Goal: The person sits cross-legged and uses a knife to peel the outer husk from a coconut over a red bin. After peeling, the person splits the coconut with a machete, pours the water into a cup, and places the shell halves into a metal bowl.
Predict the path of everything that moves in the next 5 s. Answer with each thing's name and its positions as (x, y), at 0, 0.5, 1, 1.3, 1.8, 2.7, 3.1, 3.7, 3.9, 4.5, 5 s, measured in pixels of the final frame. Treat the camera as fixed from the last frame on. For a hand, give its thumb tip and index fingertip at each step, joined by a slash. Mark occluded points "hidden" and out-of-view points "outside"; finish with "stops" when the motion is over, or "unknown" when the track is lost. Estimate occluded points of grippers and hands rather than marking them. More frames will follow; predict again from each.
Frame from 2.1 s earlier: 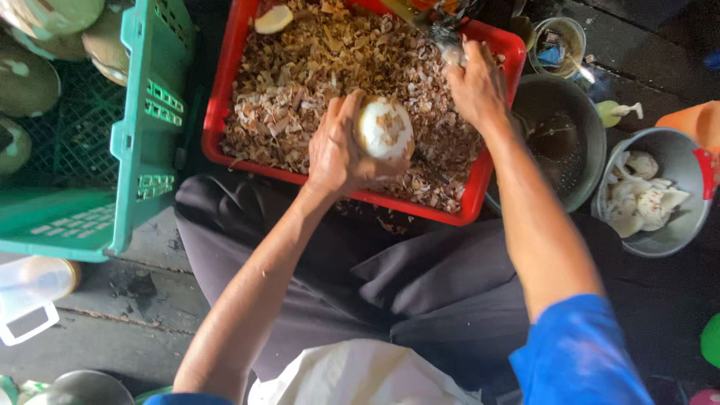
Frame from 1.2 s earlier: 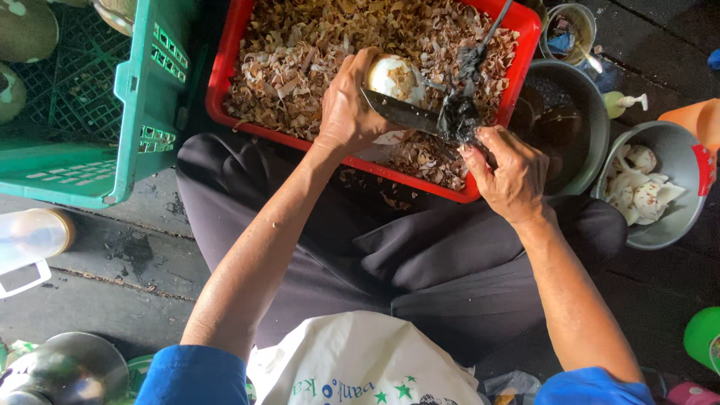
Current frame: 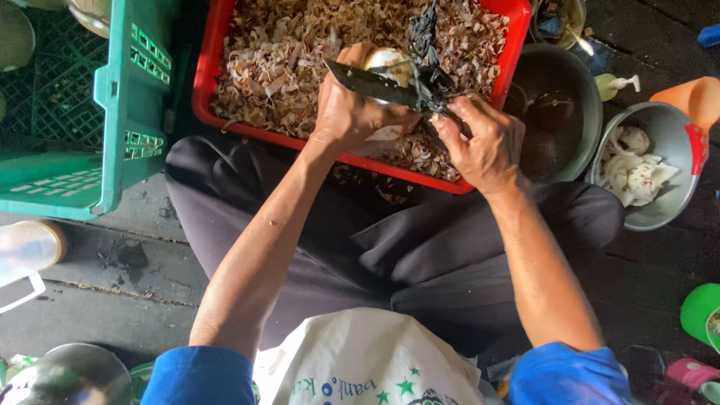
white peeled coconut: (389, 74) (390, 75) (395, 86) (399, 85) (399, 86) (398, 90) (400, 87) (395, 90) (395, 85) (386, 87) (380, 90)
large knife with black wrapping: (407, 96) (413, 90) (425, 64) (426, 103) (427, 100) (407, 97) (426, 103) (426, 105) (425, 97) (431, 74) (462, 53)
left hand: (412, 113)/(378, 53) (400, 90)/(384, 62) (414, 122)/(377, 52) (423, 119)/(381, 52) (423, 119)/(384, 53) (420, 122)/(383, 57) (419, 119)/(387, 63) (416, 125)/(373, 53) (420, 108)/(371, 41) (406, 117)/(367, 45) (400, 126)/(362, 49)
right hand: (436, 118)/(450, 113) (438, 113)/(446, 117) (454, 95)/(461, 94) (458, 129)/(467, 125) (460, 119)/(470, 125) (430, 127)/(441, 123) (451, 138)/(457, 143) (452, 142)/(451, 142) (442, 132)/(445, 133) (439, 111)/(446, 103) (443, 100)/(452, 86)

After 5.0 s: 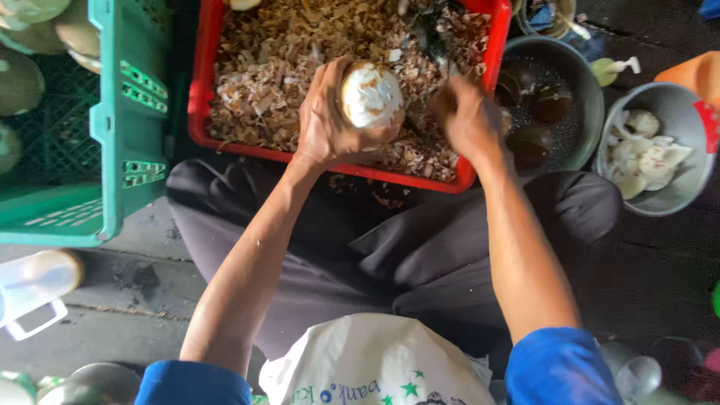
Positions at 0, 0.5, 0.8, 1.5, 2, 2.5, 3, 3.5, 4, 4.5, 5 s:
small paring knife: hidden (406, 113) (407, 81) (399, 78) (379, 55) (385, 57) (403, 82) (382, 58) (399, 69) (379, 54) (395, 53)
left hand: (393, 131)/(349, 60) (374, 152)/(376, 47) (382, 150)/(355, 44) (387, 135)/(347, 55) (392, 122)/(350, 54) (373, 123)/(345, 53) (392, 126)/(348, 50) (387, 130)/(344, 59) (382, 134)/(353, 47) (388, 127)/(361, 62) (395, 126)/(360, 56)
right hand: (437, 101)/(445, 86) (409, 129)/(421, 97) (429, 119)/(432, 94) (406, 95)/(401, 90) (389, 80)/(386, 81) (395, 90)/(388, 85) (403, 81)/(399, 86) (400, 86)/(394, 79) (414, 82)/(403, 85) (391, 80)/(389, 71) (405, 84)/(393, 84)

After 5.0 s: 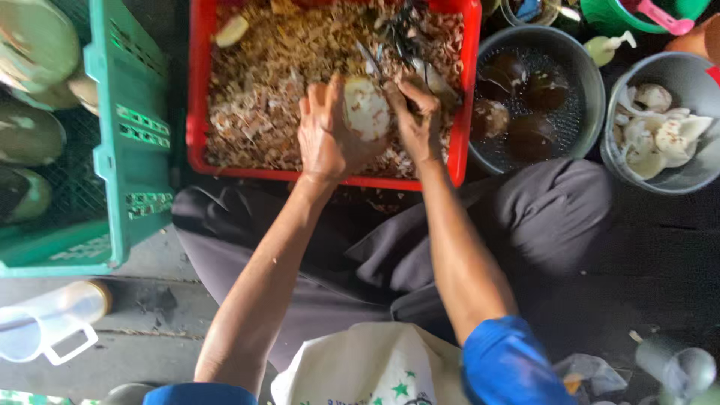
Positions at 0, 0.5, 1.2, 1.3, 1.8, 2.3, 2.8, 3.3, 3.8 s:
white peeled coconut: (364, 109) (361, 105) (351, 119) (358, 110) (351, 112) (352, 109) (348, 108) (353, 113) (354, 112)
small paring knife: (375, 64) (386, 74) (345, 90) (372, 61) (401, 69) (349, 57) (331, 98) (334, 102) (353, 100)
left hand: (385, 133)/(342, 72) (379, 138)/(335, 76) (379, 139)/(341, 73) (384, 142)/(340, 70) (372, 153)/(319, 65) (377, 150)/(340, 74) (379, 131)/(331, 74) (377, 132)/(328, 74) (382, 126)/(320, 76)
right hand: (388, 92)/(378, 93) (394, 109)/(392, 97) (373, 93)/(376, 88) (382, 90)/(382, 86) (401, 97)/(395, 96) (368, 88)/(366, 81) (363, 103)/(361, 91) (367, 106)/(363, 104) (378, 107)/(378, 96)

